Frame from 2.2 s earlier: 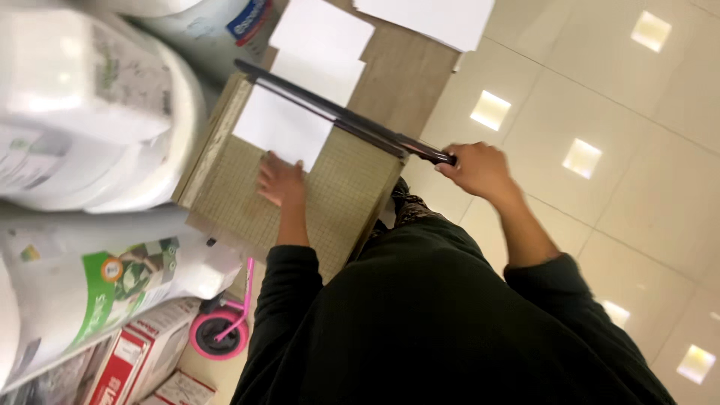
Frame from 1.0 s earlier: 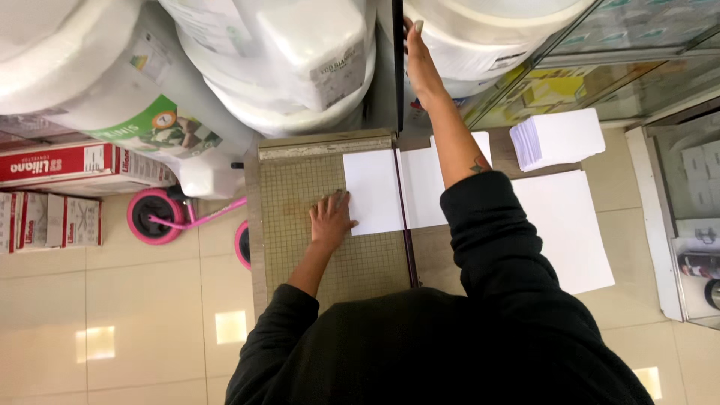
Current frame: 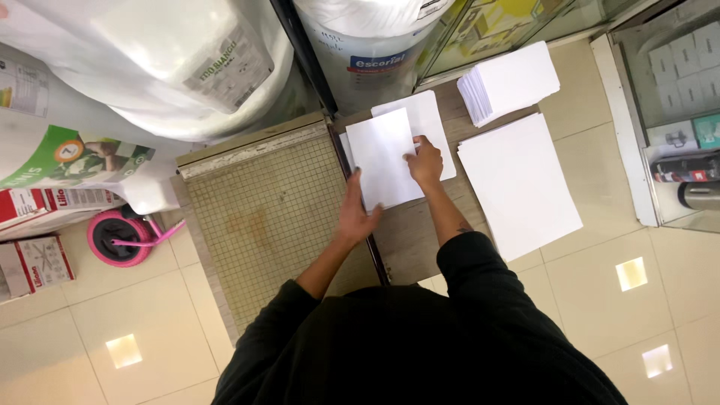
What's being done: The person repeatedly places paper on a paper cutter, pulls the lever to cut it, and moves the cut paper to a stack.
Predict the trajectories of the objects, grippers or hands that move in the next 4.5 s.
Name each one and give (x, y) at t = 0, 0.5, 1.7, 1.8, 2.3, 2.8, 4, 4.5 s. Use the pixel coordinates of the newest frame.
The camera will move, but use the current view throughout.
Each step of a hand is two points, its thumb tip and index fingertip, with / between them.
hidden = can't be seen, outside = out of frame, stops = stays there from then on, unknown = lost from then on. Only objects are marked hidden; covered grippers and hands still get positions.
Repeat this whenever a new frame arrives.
white paper half-sheet: (385, 159) (400, 145) (419, 140) stops
white paper half-sheet: (347, 152) (366, 139) hidden hidden hidden hidden hidden hidden
white paper sheet: (520, 186) (520, 186) (514, 186) (514, 186) (516, 188) (517, 201) (296, 234) (316, 218)
left hand: (380, 203)/(359, 168) (404, 187)/(376, 159) (421, 210)/(425, 197) (429, 214)/(431, 203) (423, 224)/(428, 213) (396, 230)/(400, 220) (246, 305)/(238, 294) (258, 276)/(254, 266)
right hand: (407, 157)/(412, 143) (414, 142)/(426, 134) (528, 242)/(549, 253) (530, 242)/(545, 251) (541, 250)/(544, 254) (550, 261)/(552, 258) (367, 237)/(369, 225) (382, 237)/(390, 226)

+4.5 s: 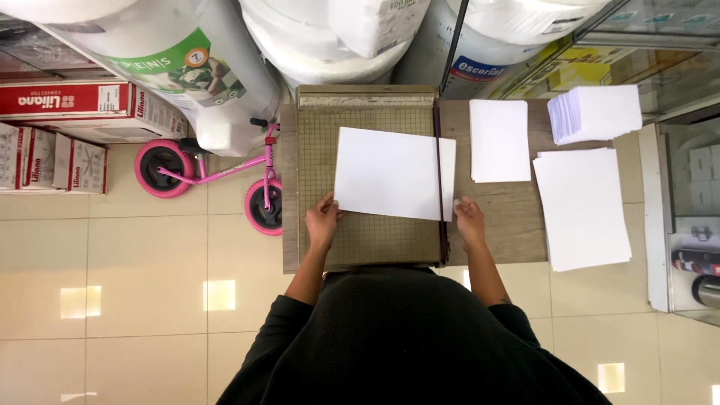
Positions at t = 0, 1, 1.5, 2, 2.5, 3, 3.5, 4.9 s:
black paper cutter lever: (454, 43) (454, 43) (454, 43) (454, 43) (454, 43) (454, 43) outside (443, 194)
white paper sheet: (395, 173) (444, 142) (443, 144) (442, 140) (429, 144) stops
left hand: (336, 202)/(333, 194) (387, 182)/(388, 149) (385, 183)/(386, 151) (385, 184)/(385, 151) (386, 179)/(387, 145) (391, 177)/(390, 140) (388, 179)/(387, 142) (383, 186)/(382, 152)
right hand: (456, 202)/(462, 198) (494, 170)/(501, 162) (494, 169)/(500, 162) (505, 161)/(514, 155) (518, 86)/(526, 75) outside outside (452, 311)/(461, 300)

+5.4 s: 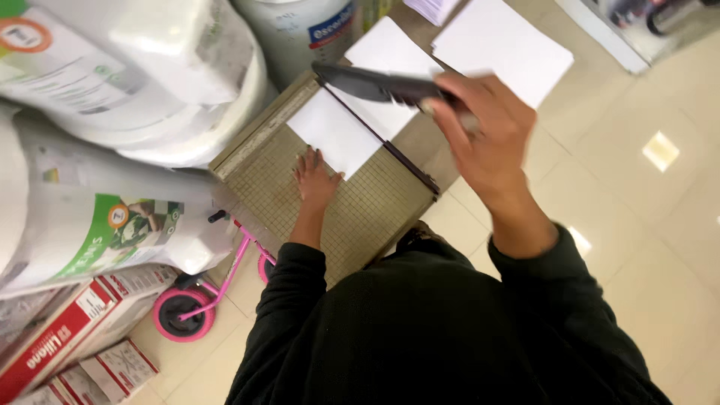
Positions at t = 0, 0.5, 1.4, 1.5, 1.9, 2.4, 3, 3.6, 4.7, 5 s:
black paper cutter lever: (394, 88) outside (268, 7) stops
white paper sheet: (335, 133) (335, 133) (363, 108) (371, 110) (377, 75) (376, 78) (380, 62) (394, 61) stops
white paper sheet: (504, 47) (504, 47) (504, 47) (504, 47) (504, 47) (504, 47) (504, 47) (504, 47) (510, 54) (512, 60)
left hand: (342, 173)/(317, 149) (347, 172)/(322, 148) (371, 159)/(347, 136) (377, 157)/(353, 131) (407, 110)/(371, 89) (407, 99)/(371, 97) (379, 57)/(357, 76) (395, 73)/(381, 68) (440, 112)/(437, 105) (439, 117)/(436, 109)
right hand: (428, 100)/(437, 77) outside (371, 99)/(378, 83) (383, 111)/(385, 96) (390, 83)/(395, 68) (390, 74)/(393, 74) (389, 55)/(395, 39) (465, 54)/(470, 39) (546, 103)/(551, 104) (554, 104)/(555, 103)

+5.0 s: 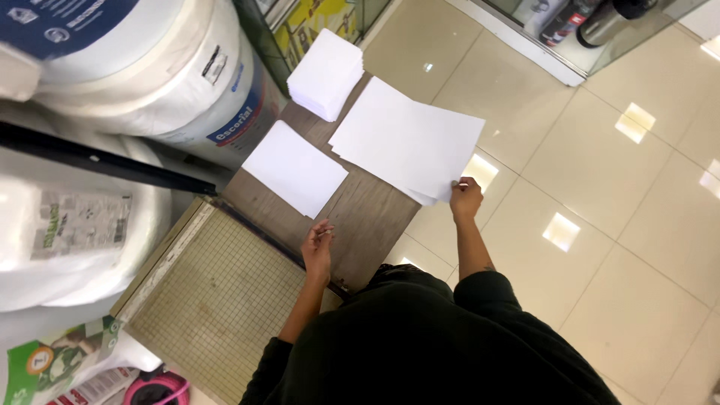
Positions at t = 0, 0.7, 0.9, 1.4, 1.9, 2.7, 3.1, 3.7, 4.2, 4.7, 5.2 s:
white paper sheet: (409, 139) (308, 206) (273, 240) (212, 322) (201, 295) (230, 252) (227, 256) (214, 264) (207, 272) (188, 300) (188, 300)
left hand: (329, 230)/(327, 220) (244, 272)/(253, 259) (233, 305)/(226, 297) (200, 384)/(188, 383) (206, 354)/(200, 347) (243, 309)/(221, 292) (250, 308)/(227, 289) (249, 307)/(226, 288) (243, 304)/(223, 288) (235, 306)/(215, 291) (230, 308)/(209, 291)
right hand: (455, 182)/(457, 181) (379, 195)/(378, 196) (341, 207)/(340, 207) (278, 262)/(273, 255) (276, 249)/(283, 233) (329, 198)/(326, 194) (325, 196)/(323, 194) (324, 195)/(321, 192) (323, 194)/(320, 192) (318, 189)/(318, 185) (177, 151)/(175, 139)

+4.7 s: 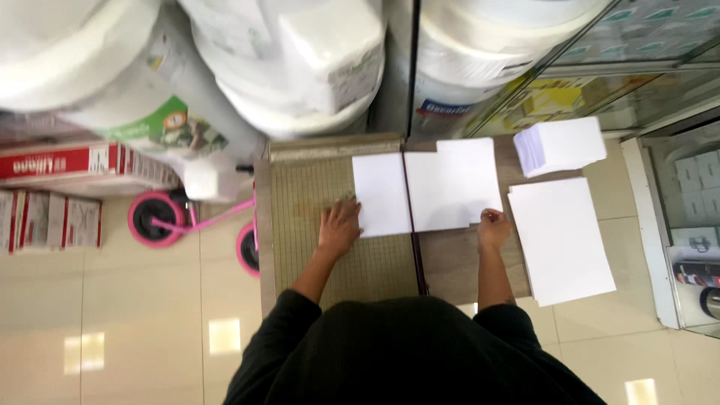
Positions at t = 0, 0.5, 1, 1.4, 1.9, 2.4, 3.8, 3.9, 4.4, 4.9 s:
black paper cutter lever: (413, 65) (413, 65) outside (425, 1) (436, 189) (431, 254) (419, 25) (419, 23) (408, 72) (408, 72)
white paper sheet: (411, 194) (411, 194) (411, 194) (411, 194) (411, 194) (411, 194) (411, 194) (411, 194) (406, 191) (455, 184)
left hand: (362, 229)/(359, 205) (361, 226)/(358, 201) (358, 226)/(355, 200) (359, 228)/(356, 201) (362, 231)/(359, 204) (362, 235)/(358, 210) (365, 234)/(362, 208) (365, 233)/(362, 208) (371, 234)/(370, 208) (431, 225)/(426, 194)
right hand: (485, 212)/(487, 209) (477, 104)/(483, 96) outside outside (455, 193)/(456, 183) (442, 366)/(453, 364) outside outside (432, 156)/(442, 146) (462, 201)/(469, 192)

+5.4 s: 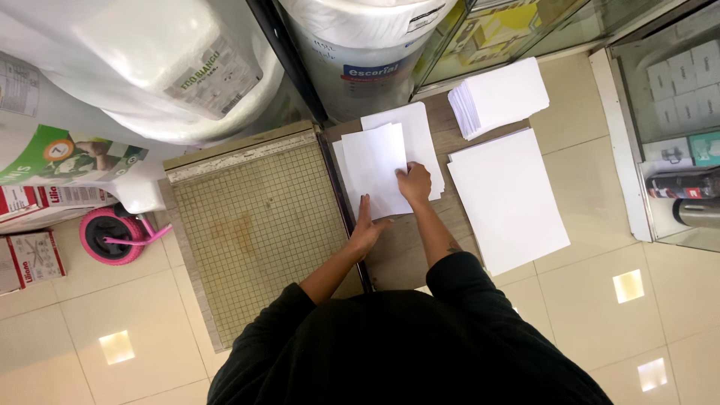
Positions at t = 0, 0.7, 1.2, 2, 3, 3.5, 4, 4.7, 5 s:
white paper sheet: (377, 171) (398, 147) (408, 159) stops
white paper sheet: (509, 200) (509, 200) (509, 200) (517, 205) (424, 175) (305, 218) (282, 236) (303, 206) (329, 195)
left hand: (393, 219)/(367, 194) (378, 139)/(362, 140) (397, 189)/(379, 173) (420, 244)/(423, 231) (316, 241)/(318, 226) (243, 278)/(234, 266) (221, 285)/(215, 272) (248, 266)/(240, 251) (271, 259)/(258, 238)
right hand: (397, 171)/(403, 169) (413, 148)/(425, 134) (514, 240)/(541, 241) (522, 273)/(527, 277) (466, 230)/(466, 221) (366, 239)/(366, 227) (359, 247)/(364, 236) (368, 230)/(372, 222) (395, 217)/(396, 210)

